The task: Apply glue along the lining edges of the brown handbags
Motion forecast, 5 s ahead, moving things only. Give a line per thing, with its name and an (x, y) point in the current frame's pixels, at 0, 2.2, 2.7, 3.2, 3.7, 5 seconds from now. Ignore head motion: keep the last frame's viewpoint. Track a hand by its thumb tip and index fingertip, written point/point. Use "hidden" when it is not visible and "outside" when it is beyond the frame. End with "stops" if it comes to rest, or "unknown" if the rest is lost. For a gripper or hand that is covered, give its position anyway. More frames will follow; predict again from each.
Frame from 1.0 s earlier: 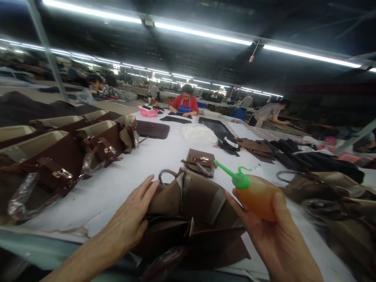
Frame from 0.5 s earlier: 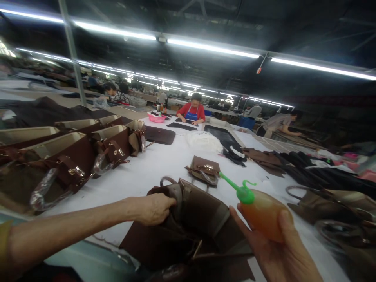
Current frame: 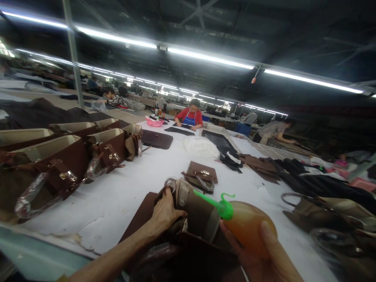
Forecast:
amber glue bottle with green nozzle: (248, 227) hidden (257, 229) (261, 227) (261, 230) (273, 247)
brown handbag with beige lining: (188, 239) (160, 249) (164, 252) (164, 251) (164, 251) (161, 252)
left hand: (185, 216)/(171, 192) (175, 204)/(180, 209) (181, 209)/(182, 214) (181, 208)/(185, 217) (181, 208)/(185, 217) (184, 199)/(185, 206)

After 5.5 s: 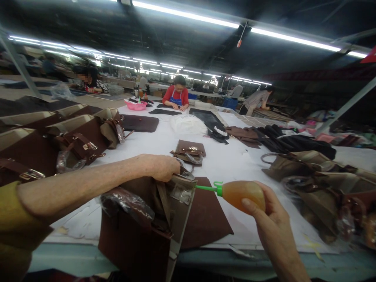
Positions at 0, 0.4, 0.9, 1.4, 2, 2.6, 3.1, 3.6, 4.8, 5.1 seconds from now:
amber glue bottle with green nozzle: (242, 196) (241, 198) (232, 209) (227, 226) (220, 247) (220, 220) (215, 215) (211, 215) (208, 217) (209, 225)
brown handbag with beige lining: (147, 223) (147, 224) (147, 223) (148, 219) (148, 219) (149, 202) (145, 221) (144, 226) (142, 231) (142, 232)
left hand: (166, 176)/(170, 183) (165, 178)/(169, 182) (164, 179)/(168, 182) (164, 179)/(168, 183) (163, 181)/(167, 186) (154, 176)/(161, 176) (152, 197)/(162, 192) (154, 200)/(161, 198) (151, 203)/(158, 203) (151, 204)/(158, 204)
right hand: (243, 197)/(248, 184) (242, 197)/(245, 186) (234, 212)/(239, 196) (227, 231)/(233, 211) (221, 252)/(226, 228) (222, 219)/(223, 207) (215, 215)/(223, 205) (212, 213)/(217, 205) (209, 216)/(215, 209) (210, 222)/(215, 215)

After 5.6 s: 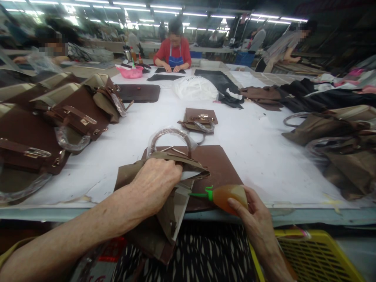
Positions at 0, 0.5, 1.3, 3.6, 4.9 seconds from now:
left hand: (163, 178)/(171, 178) (166, 175)/(170, 175) (168, 185)/(169, 184) (169, 183)/(167, 181) (170, 181)/(170, 180)

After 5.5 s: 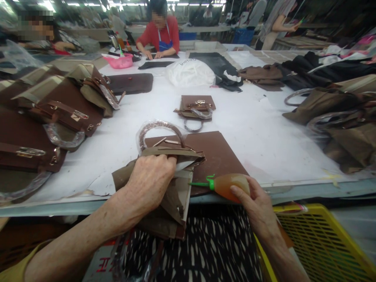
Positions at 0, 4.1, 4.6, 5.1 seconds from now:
amber glue bottle with green nozzle: (230, 187) (196, 94) (189, 91) (202, 107)
brown handbag with beige lining: (157, 192) hidden (137, 156) (140, 165)
right hand: (234, 184)/(235, 177) (201, 67)/(186, 79) (207, 64)/(190, 76) (226, 68)/(201, 82)

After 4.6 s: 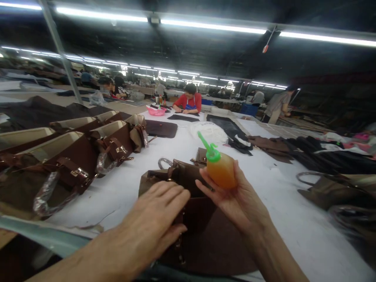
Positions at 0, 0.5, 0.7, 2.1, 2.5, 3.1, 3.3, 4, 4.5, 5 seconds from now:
amber glue bottle with green nozzle: (221, 169) (231, 186) (236, 187) (240, 187) (272, 205) (292, 234) (274, 225) (262, 222) (263, 222) (277, 221)
brown handbag with beige lining: (176, 208) (178, 217) (179, 221) (184, 215) (193, 217) (166, 237) (154, 245) (151, 244) (151, 243) (164, 224)
left hand: (178, 218)/(181, 203) (185, 217)/(181, 218) (181, 187)/(176, 167) (181, 184)/(186, 181) (197, 167)/(191, 171) unknown
right hand: (235, 160)/(222, 159) (249, 171)/(231, 169) (252, 173)/(232, 169) (254, 172)/(237, 171) (290, 190)/(262, 186) (297, 236)/(294, 214) (278, 227)/(281, 210) (263, 227)/(270, 207) (265, 226)/(270, 207) (284, 224)/(284, 206)

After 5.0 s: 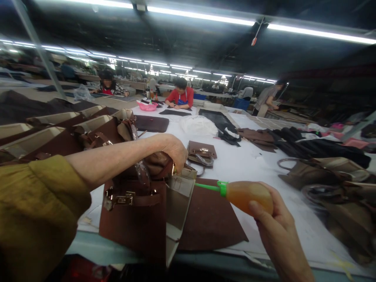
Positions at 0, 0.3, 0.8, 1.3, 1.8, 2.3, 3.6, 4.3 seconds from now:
amber glue bottle with green nozzle: (248, 197) (241, 189) (235, 191) (231, 192) (224, 200) (217, 210) (220, 216) (211, 203)
brown handbag with beige lining: (146, 208) (154, 199) (153, 200) (153, 200) (153, 199) (152, 198) (146, 207) (146, 215)
left hand: (185, 170)/(186, 166) (181, 174)/(180, 175) (180, 178)/(179, 173) (181, 178)/(179, 174) (180, 179)/(178, 175) (180, 178)/(178, 174) (171, 190)/(171, 185) (170, 202)/(171, 195)
right hand: (252, 199)/(255, 184) (243, 191)/(251, 178) (236, 190)/(244, 180) (232, 192)/(239, 182) (224, 202)/(232, 189) (216, 213)/(223, 199) (224, 212)/(224, 206) (212, 202)/(218, 194)

